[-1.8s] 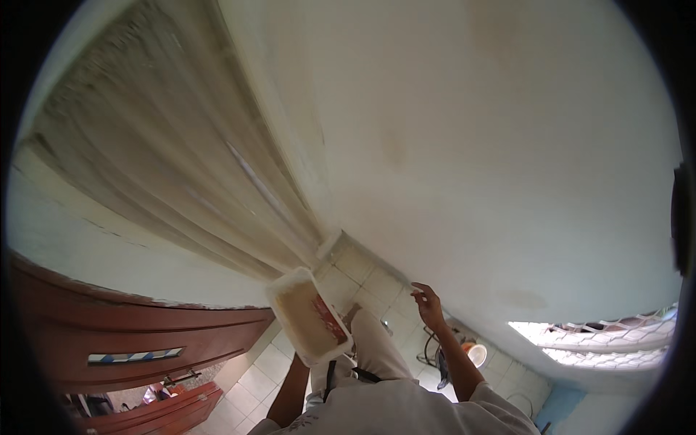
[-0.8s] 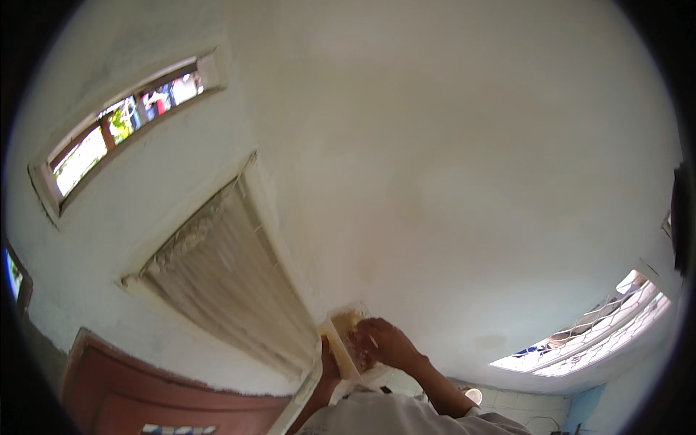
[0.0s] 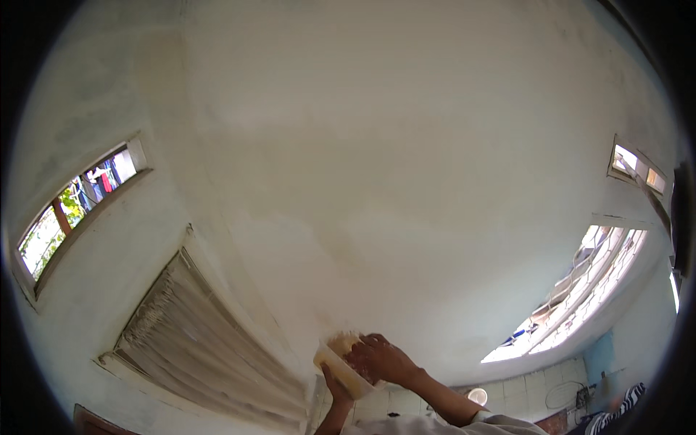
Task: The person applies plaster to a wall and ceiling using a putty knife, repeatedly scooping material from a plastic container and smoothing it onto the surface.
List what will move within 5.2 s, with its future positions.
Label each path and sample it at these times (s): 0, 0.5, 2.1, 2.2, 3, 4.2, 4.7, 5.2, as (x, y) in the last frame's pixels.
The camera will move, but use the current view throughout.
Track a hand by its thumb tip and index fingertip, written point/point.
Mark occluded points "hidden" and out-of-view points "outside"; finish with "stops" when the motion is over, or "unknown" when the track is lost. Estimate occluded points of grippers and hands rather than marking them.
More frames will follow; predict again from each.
clear plastic plaster container: (346, 364) (348, 369) (343, 375) (346, 373) (342, 379) (340, 383) (329, 387) (330, 390)
red putty knife: (359, 360) (357, 364) (353, 369) (350, 378) (344, 384) (331, 385) (323, 385) (319, 401)
left hand: (318, 364)/(345, 350) (314, 367)/(334, 354) (314, 380)/(325, 361) (313, 381)/(324, 361) (311, 384)/(324, 368) (300, 385)/(318, 369) (291, 388)/(309, 372) (291, 397)/(311, 382)
right hand: (359, 360)/(355, 347) (373, 357)/(365, 343) (350, 374)/(347, 367) (350, 374)/(347, 367) (349, 382)/(345, 373) (331, 385)/(329, 377) (326, 387)/(327, 380) (323, 397)/(326, 394)

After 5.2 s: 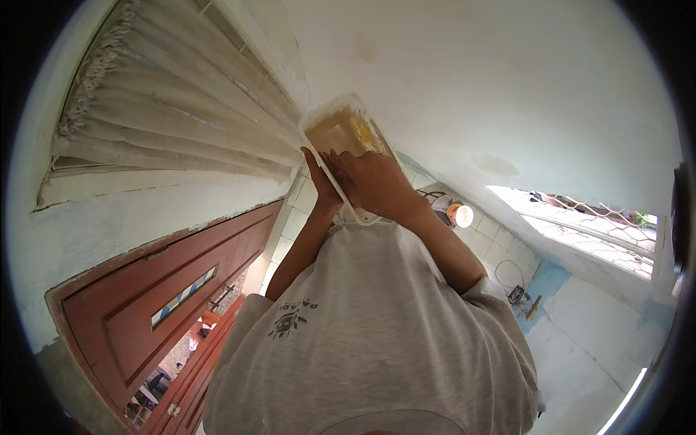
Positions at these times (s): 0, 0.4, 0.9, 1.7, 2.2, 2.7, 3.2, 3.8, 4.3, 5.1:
clear plastic plaster container: (351, 154) (361, 149) (383, 143) (397, 141) (408, 159) (397, 151) (394, 133) (384, 123) (378, 116) (360, 112)
red putty knife: (340, 174) (372, 160) (387, 154) (414, 153) (421, 156) (410, 163) (403, 144) (388, 133) (393, 112) (356, 118)
left hand: (298, 156)/(330, 137) (309, 144)/(339, 126) (332, 136)/(364, 122) (351, 138)/(379, 121) (363, 148)/(389, 130) (353, 150)/(376, 136) (352, 134)/(388, 118) (338, 119)/(374, 108) (333, 108)/(368, 96) (311, 108)/(350, 92)
right hand: (348, 169)/(353, 165) (368, 157)/(372, 151) (392, 152)/(394, 146) (414, 154)/(412, 141) (424, 161)/(421, 147) (412, 164)/(412, 156) (411, 144)/(407, 132) (391, 132)/(392, 124) (392, 117)/(387, 99) (364, 120)/(358, 101)

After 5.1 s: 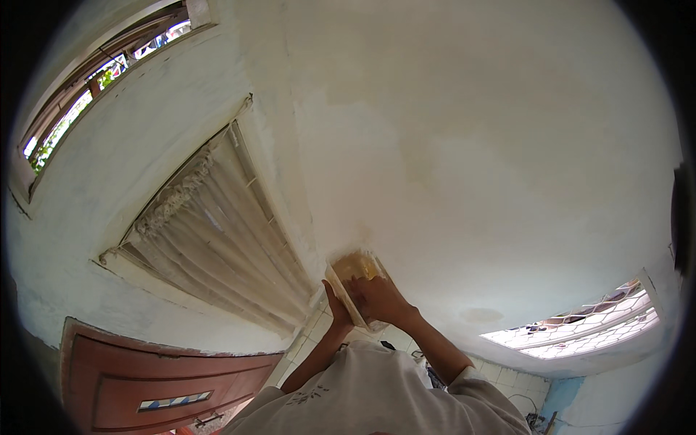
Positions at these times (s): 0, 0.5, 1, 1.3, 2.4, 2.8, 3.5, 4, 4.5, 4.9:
clear plastic plaster container: (359, 288) (348, 282) (348, 279) (354, 287) (356, 298) (362, 302) (348, 300) stops
red putty knife: (355, 295) (366, 282) (383, 271) (378, 273) (360, 301) (367, 301) (355, 302) (359, 303) (344, 315) (353, 300)
left hand: (321, 283)/(352, 271) (314, 279)/(347, 263) (310, 280)/(337, 263) (313, 284)/(340, 269) (317, 299)/(340, 279) (318, 300)/(344, 281) (312, 304)/(339, 285) (311, 304)/(339, 285) (307, 303)/(333, 284) (306, 301)/(333, 285)
right hand: (361, 297)/(357, 282) (371, 281)/(377, 279) (401, 258)/(393, 259) (383, 282)/(384, 272) (362, 303)/(362, 294) (362, 306)/(363, 294) (355, 306)/(358, 300) (361, 309)/(357, 290) (351, 314)/(350, 300) (358, 314)/(351, 295)

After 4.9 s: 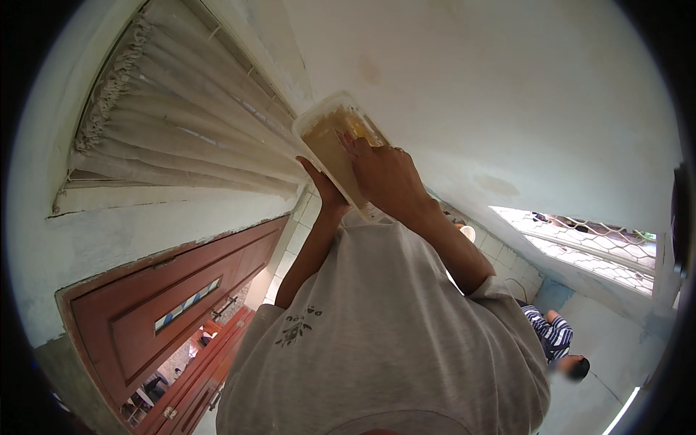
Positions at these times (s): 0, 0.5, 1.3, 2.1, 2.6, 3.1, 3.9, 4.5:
clear plastic plaster container: (347, 152) (359, 154) (371, 162) (388, 152) (375, 151) (383, 149) (389, 148) (391, 143)
red putty knife: (355, 153) (372, 158) (393, 148) (415, 147) (385, 160) (400, 161) (415, 146) (412, 147)
left hand: (297, 159)/(330, 135) (307, 155)/(340, 133) (320, 148)/(357, 133) (339, 135)/(376, 127) (327, 145)/(368, 134) (332, 144)/(371, 133) (344, 136)/(380, 123) (340, 131)/(378, 119)
right hand: (361, 171)/(351, 147) (375, 171)/(371, 150) (410, 153)/(416, 156) (413, 153)/(418, 153) (384, 157)/(390, 155) (396, 160)/(400, 154) (420, 144)/(421, 138) (414, 146)/(417, 139)

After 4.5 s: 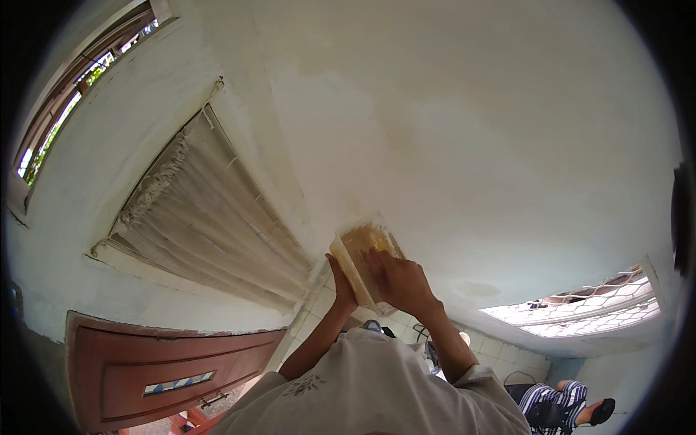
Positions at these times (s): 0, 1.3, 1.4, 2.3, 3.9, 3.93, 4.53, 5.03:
clear plastic plaster container: (368, 265) (390, 187) (390, 184) (350, 201) (347, 224) (344, 224) (351, 221) (353, 226)
red putty knife: (376, 269) (462, 163) (468, 156) hidden outside outside outside outside
left hand: (326, 257)/(358, 246) (336, 189)/(368, 169) (335, 185)/(368, 163) (309, 220)/(338, 194) (294, 237)/(321, 214) (293, 236)/(320, 213) (303, 232)/(331, 208) (306, 236)/(334, 210)
right hand: (377, 267)/(380, 262) (488, 170)/(487, 152) (496, 161)/(496, 142) unknown

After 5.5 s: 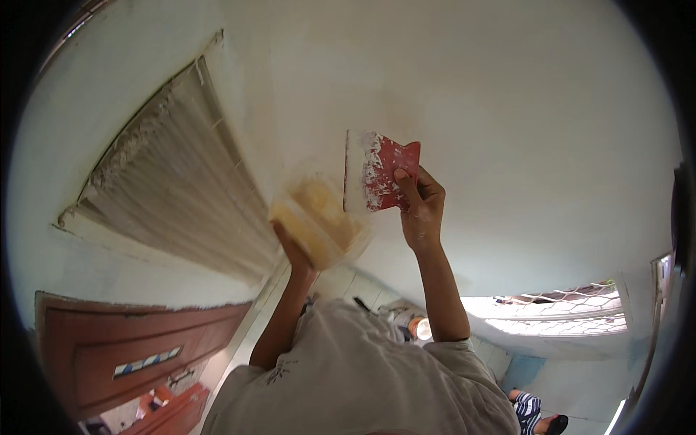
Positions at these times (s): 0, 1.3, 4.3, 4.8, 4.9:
clear plastic plaster container: (319, 217) (342, 237) hidden (341, 263) (340, 263)
red putty knife: (380, 172) (359, 253) (344, 250) (350, 257) (349, 257)
left hand: (272, 225)/(293, 206) (299, 235)/(339, 234) unknown
right hand: (402, 169)/(394, 171) (366, 261)/(362, 241) (359, 245)/(362, 235) (362, 246)/(362, 242) (361, 248)/(363, 243)

